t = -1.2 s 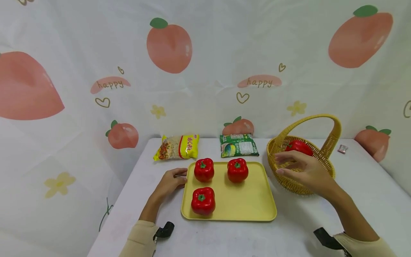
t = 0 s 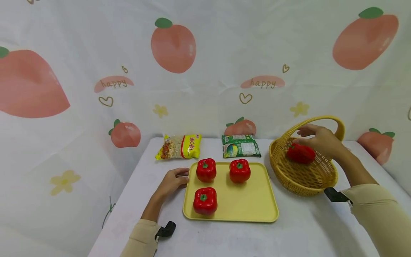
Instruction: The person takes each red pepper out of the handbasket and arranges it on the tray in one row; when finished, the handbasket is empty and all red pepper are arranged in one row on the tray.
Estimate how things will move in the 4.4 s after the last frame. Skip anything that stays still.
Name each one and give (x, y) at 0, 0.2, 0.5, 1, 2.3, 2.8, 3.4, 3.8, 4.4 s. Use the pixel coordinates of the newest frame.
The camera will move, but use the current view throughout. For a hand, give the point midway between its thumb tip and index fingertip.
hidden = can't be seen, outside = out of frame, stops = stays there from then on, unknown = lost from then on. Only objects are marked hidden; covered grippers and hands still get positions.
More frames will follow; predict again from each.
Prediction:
red bell pepper: (301, 153) (301, 153) (301, 153) (301, 153) (299, 153) (299, 152) (304, 158) (310, 166) (289, 186)
right hand: (294, 136) (295, 136) (296, 138) (295, 144) (295, 147) (301, 148) (308, 158) (318, 168) (292, 188)

